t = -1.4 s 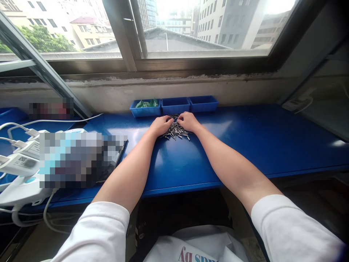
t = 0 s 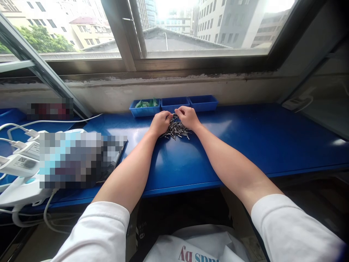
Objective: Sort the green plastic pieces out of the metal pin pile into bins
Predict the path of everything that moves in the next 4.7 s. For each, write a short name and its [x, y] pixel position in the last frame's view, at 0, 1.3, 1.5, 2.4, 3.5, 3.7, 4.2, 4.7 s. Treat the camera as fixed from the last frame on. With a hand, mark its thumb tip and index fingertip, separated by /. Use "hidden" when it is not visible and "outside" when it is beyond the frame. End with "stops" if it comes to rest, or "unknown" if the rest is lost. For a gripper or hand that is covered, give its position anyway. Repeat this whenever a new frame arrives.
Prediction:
small metal pin: hidden hidden hidden [176, 115] [182, 104] [191, 99] hidden hidden
left hand: [172, 115]/[173, 118] [173, 119]/[172, 118] [174, 119]/[174, 118] [175, 115]/[175, 115] [169, 112]/[169, 113] [168, 113]/[166, 115] [170, 117]/[168, 119] [171, 119]/[170, 122]
right hand: [174, 109]/[176, 116] [182, 112]/[182, 109] [174, 122]/[173, 120] [176, 114]/[174, 116] [184, 105]/[183, 105] [188, 108]/[190, 101] [186, 111]/[191, 102] [173, 121]/[177, 120]

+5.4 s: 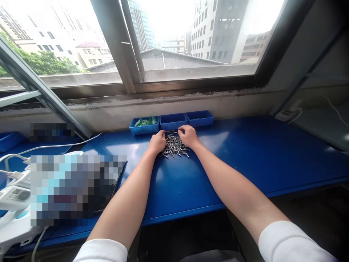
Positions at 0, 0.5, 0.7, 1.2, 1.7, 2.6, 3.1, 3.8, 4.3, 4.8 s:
small metal pin: hidden hidden hidden hidden [172, 132] [189, 118] hidden hidden hidden hidden
left hand: [165, 134]/[167, 132] [171, 136]/[171, 133] [171, 137]/[171, 136] [169, 137]/[169, 138] [169, 131]/[170, 132] [163, 133]/[162, 131] [165, 136]/[166, 137] [165, 135]/[165, 137] [165, 135]/[165, 137] [169, 131]/[170, 134]
right hand: [180, 131]/[178, 131] [173, 136]/[173, 134] [175, 136]/[174, 138] [176, 137]/[175, 138] [175, 132]/[174, 134] [188, 126]/[189, 118] [187, 129]/[191, 117] [178, 136]/[176, 132] [178, 135]/[176, 132] [174, 136]/[169, 133]

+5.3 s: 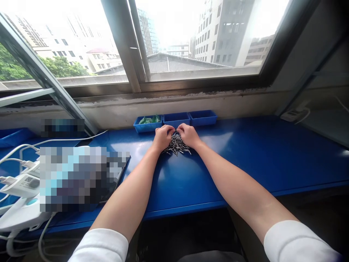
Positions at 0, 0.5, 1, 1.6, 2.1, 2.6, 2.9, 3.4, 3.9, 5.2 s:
small metal pin: [176, 130] [174, 131] [188, 114] [194, 113] hidden hidden hidden hidden hidden hidden
left hand: [173, 130]/[175, 130] [171, 131]/[174, 131] [166, 132]/[166, 128] [164, 132]/[164, 133] [171, 135]/[172, 136] [172, 137]/[174, 136] [173, 136]/[174, 137] [173, 132]/[174, 133] [171, 131]/[173, 133] [168, 132]/[166, 135]
right hand: [179, 130]/[177, 131] [177, 132]/[175, 131] [187, 127]/[188, 117] [190, 128]/[193, 116] [188, 129]/[191, 117] [177, 136]/[175, 136] [175, 137]/[174, 138] [177, 129]/[178, 136] [176, 132]/[175, 131] [185, 126]/[194, 112]

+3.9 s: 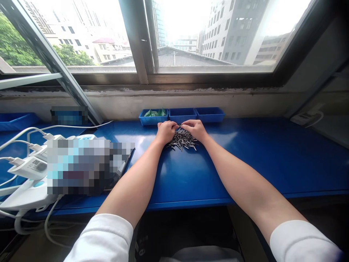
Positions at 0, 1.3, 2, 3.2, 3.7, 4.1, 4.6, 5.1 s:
small metal pin: hidden hidden hidden [184, 126] [182, 124] [183, 124] [193, 112] hidden
left hand: [177, 126]/[178, 128] [173, 127]/[171, 129] [179, 132]/[178, 133] [183, 130]/[183, 129] [179, 125]/[181, 128] [179, 125]/[180, 128] [175, 124]/[173, 123] [178, 128]/[174, 126]
right hand: [182, 126]/[181, 125] [191, 122]/[201, 108] [180, 133]/[184, 128] [182, 123]/[186, 122] [185, 121]/[185, 125] [187, 122]/[185, 124] [193, 120]/[193, 113] [190, 125]/[193, 116]

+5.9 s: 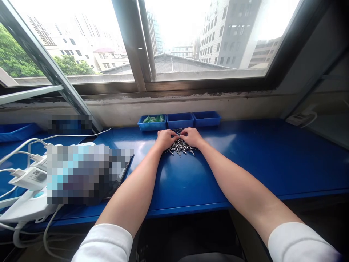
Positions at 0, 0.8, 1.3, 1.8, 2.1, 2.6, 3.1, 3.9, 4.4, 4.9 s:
small metal pin: hidden [180, 131] [178, 130] [194, 115] hidden hidden hidden hidden hidden hidden
small metal pin: hidden hidden hidden hidden hidden hidden hidden [178, 129] [197, 114] hidden
left hand: [179, 136]/[178, 137] [179, 134]/[180, 132] [176, 131]/[178, 130] [170, 129]/[171, 127] [169, 130]/[172, 129] [170, 134]/[173, 133] [174, 135]/[174, 138] [175, 128]/[175, 132] [170, 132]/[168, 131] [172, 133]/[170, 133]
right hand: [181, 136]/[180, 136] [183, 131]/[181, 134] [181, 129]/[181, 129] [193, 126]/[193, 117] [190, 129]/[191, 119] [181, 136]/[181, 136] [182, 135]/[181, 135] [181, 130]/[180, 129] [193, 124]/[197, 116] [191, 129]/[196, 118]

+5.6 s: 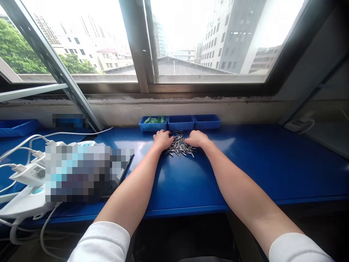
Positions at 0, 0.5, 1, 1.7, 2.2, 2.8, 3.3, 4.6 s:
small metal pin: hidden [184, 132] [182, 131] [193, 118] hidden hidden hidden hidden
small metal pin: hidden hidden hidden hidden hidden [180, 138] [180, 136] [197, 119]
left hand: [174, 136]/[171, 135] [174, 135]/[171, 134] [178, 133]/[179, 136] [171, 129]/[169, 128] [172, 131]/[169, 131] [180, 140]/[179, 137] [179, 138]/[181, 137] [170, 134]/[170, 132]
right hand: [186, 141]/[190, 142] [186, 133]/[188, 139] [184, 128]/[184, 134] [194, 126]/[196, 119] [193, 130]/[196, 121] [181, 137]/[182, 139] [181, 137]/[179, 137] [198, 127]/[198, 120]

